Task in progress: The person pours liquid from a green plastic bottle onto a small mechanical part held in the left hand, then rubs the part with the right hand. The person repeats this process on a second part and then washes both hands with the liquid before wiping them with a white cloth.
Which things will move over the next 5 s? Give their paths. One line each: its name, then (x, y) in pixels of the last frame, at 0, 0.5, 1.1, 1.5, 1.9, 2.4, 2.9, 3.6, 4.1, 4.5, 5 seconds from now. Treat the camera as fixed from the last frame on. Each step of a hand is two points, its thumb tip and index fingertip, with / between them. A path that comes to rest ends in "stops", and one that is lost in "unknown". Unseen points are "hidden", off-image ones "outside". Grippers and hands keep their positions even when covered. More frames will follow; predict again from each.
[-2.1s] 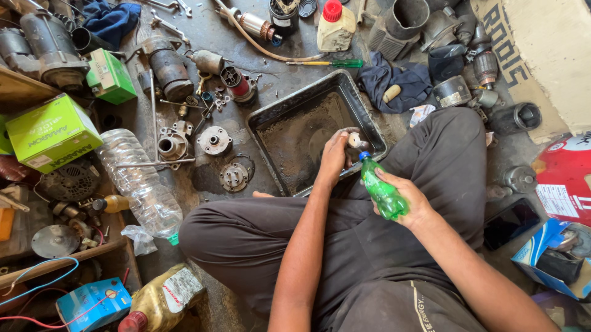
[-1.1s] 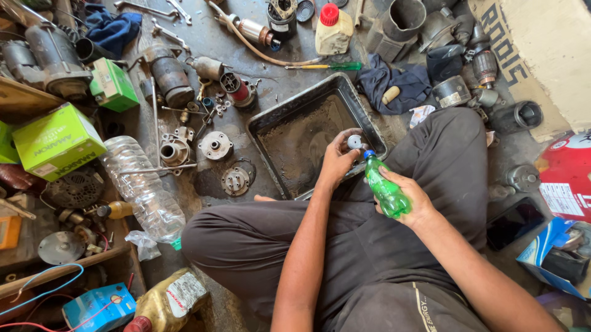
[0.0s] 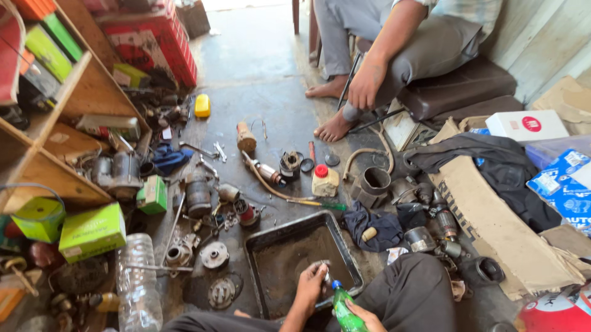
green plastic bottle with blue cap: (347, 311) (343, 318) (342, 317) (343, 319) (345, 316) (360, 287) (364, 276) (360, 278) (358, 281) (352, 299) (350, 314)
small round metal disc: (323, 269) (320, 259) (319, 260) (320, 260) (323, 267) (309, 262) (312, 262) (311, 263) (318, 267) stops
left hand: (326, 263)/(330, 264) (306, 253)/(323, 252) (311, 255)/(325, 251) (313, 262)/(325, 252) (325, 262)/(332, 262) (321, 258)/(322, 272) (322, 258)/(323, 272) (321, 257)/(322, 270) (316, 258)/(326, 259) (327, 272)/(329, 256) (319, 257)/(332, 259)
right hand: (344, 295)/(331, 298) (340, 300)/(332, 308) (339, 298)/(334, 306) (342, 300)/(335, 308) (344, 295)/(334, 303) (347, 298)/(349, 287) (357, 285)/(360, 262) (358, 279)/(356, 267) (365, 274)/(353, 272) (359, 278)/(339, 289) (351, 293)/(337, 309)

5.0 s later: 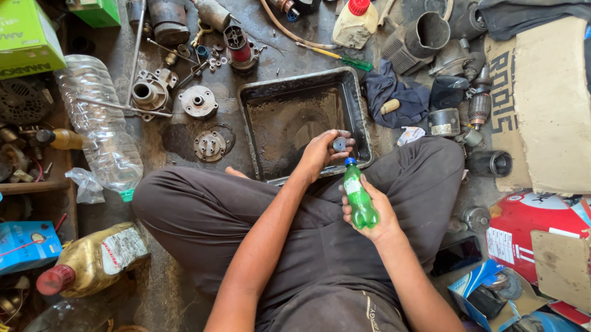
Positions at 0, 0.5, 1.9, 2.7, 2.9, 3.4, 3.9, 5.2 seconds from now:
green plastic bottle with blue cap: (358, 196) (355, 193) (381, 194) (368, 152) (364, 150) (381, 148) (391, 149) (390, 141)
small round metal disc: (340, 144) (340, 144) hidden (202, 134) stops
left hand: (333, 130)/(347, 134) (325, 122)/(349, 136) (213, 117)/(197, 113) (308, 118)/(363, 121) (296, 119)/(351, 113) (299, 115)/(354, 109) (312, 118)/(361, 116) (381, 173)/(371, 136)
right hand: (365, 176)/(344, 189) (361, 174)/(341, 186) (393, 183)/(376, 183) (353, 166)/(371, 137) (347, 164)/(361, 138) (366, 151)/(376, 139) (379, 148)/(391, 136) (377, 140)/(385, 131)

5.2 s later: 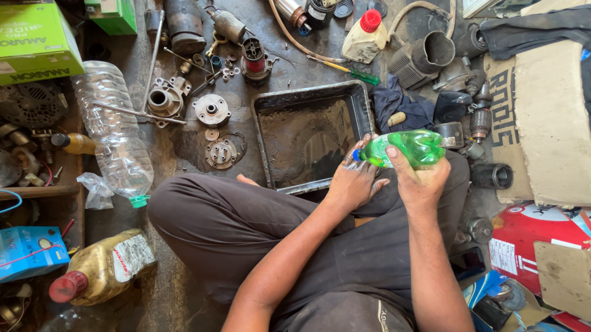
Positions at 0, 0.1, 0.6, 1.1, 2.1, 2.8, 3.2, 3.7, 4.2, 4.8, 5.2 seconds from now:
green plastic bottle with blue cap: (403, 149) (404, 148) (405, 151) (412, 153) (429, 154) (432, 151) (431, 152) (427, 145) (369, 167) (348, 152) (343, 149)
awl with wooden handle: (396, 119) (396, 119) (396, 119) (396, 119) (396, 119) (396, 119) (396, 119) (396, 119) (396, 119) (398, 126) (486, 175)
dark blue rag: (402, 108) (402, 108) (402, 108) (402, 108) (402, 108) (402, 108) (402, 108) (402, 108) (402, 108) (419, 115) (407, 131)
left hand: (388, 182)/(380, 145) (388, 183)/(379, 147) (389, 183)/(380, 145) (389, 182)/(383, 149) (380, 173)/(381, 145) (371, 147)/(357, 165) (363, 151)/(366, 134) (385, 163)/(377, 133) (390, 169)/(392, 149) (361, 155)/(361, 143) (358, 150)/(353, 140)
right hand: (390, 148)/(398, 139) (392, 147)/(400, 139) (393, 151)/(401, 142) (400, 151)/(410, 142) (416, 149)/(425, 143) (420, 146)/(431, 139) (419, 148)/(429, 142) (421, 142)/(426, 137) (378, 165)/(358, 173) (402, 124)/(413, 107) (477, 161)/(499, 160)

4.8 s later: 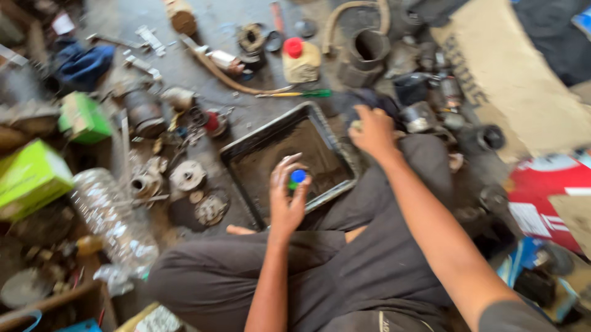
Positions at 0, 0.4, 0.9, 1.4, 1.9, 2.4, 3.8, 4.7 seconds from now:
green plastic bottle with blue cap: (295, 181) (290, 179) (288, 193) (285, 194) (280, 199) (281, 200) (322, 177) (346, 166)
awl with wooden handle: (356, 126) (446, 146) (365, 187) (354, 194) (347, 199) (349, 206) (328, 157) (328, 157)
dark blue rag: (368, 111) (353, 132) stops
left hand: (308, 178)/(303, 168) (304, 175)/(297, 167) (316, 180)/(302, 183) (314, 180)/(304, 186) (308, 187)/(304, 192) (310, 190)/(306, 190) (292, 180)/(310, 176) (308, 161)/(311, 175)
right hand: (352, 127)/(355, 108) (425, 139)/(443, 132) (336, 185)/(344, 175) (326, 192)/(331, 183) (321, 198)/(325, 190) (325, 203)/(330, 196) (338, 172)/(319, 166) (332, 172)/(338, 160)

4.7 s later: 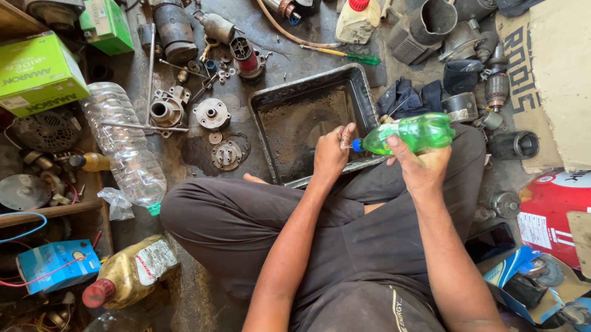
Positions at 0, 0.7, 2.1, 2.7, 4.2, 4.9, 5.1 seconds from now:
green plastic bottle with blue cap: (406, 135) (413, 131) (408, 142) (420, 138) (426, 121) (404, 116) (402, 113)
left hand: (353, 124)/(348, 141) (330, 117)/(338, 141) (314, 114)/(327, 141) (315, 110)/(356, 107) (339, 120)/(362, 116) (386, 155)/(376, 122) (388, 155)/(377, 128)
right hand: (390, 138)/(397, 127) (396, 134)/(405, 125) (392, 144)/(401, 136) (400, 139)/(408, 132) (406, 120)/(414, 115) (383, 121)/(390, 113) (383, 116)/(390, 113)

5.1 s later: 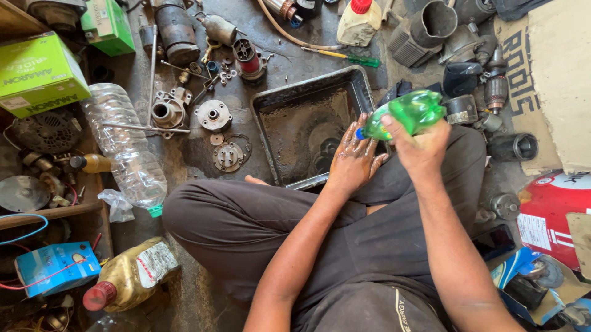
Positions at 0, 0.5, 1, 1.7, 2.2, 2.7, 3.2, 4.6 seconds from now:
green plastic bottle with blue cap: (404, 115) (424, 112) (401, 121) (361, 60) (350, 73) (342, 80) (362, 83) (380, 104)
left hand: (388, 157)/(377, 130) (361, 131)/(348, 111) (326, 110)/(339, 134) (369, 88)/(355, 68) (361, 90)/(346, 74) (359, 95)/(337, 74) (366, 103)/(350, 86) (388, 127)/(373, 104)
right hand: (384, 118)/(391, 115) (406, 117)/(414, 115) (389, 118)/(396, 114) (396, 104)/(358, 105) (352, 119)/(343, 120) (320, 161)/(331, 126) (325, 157)/(335, 125) (354, 121)/(346, 121)

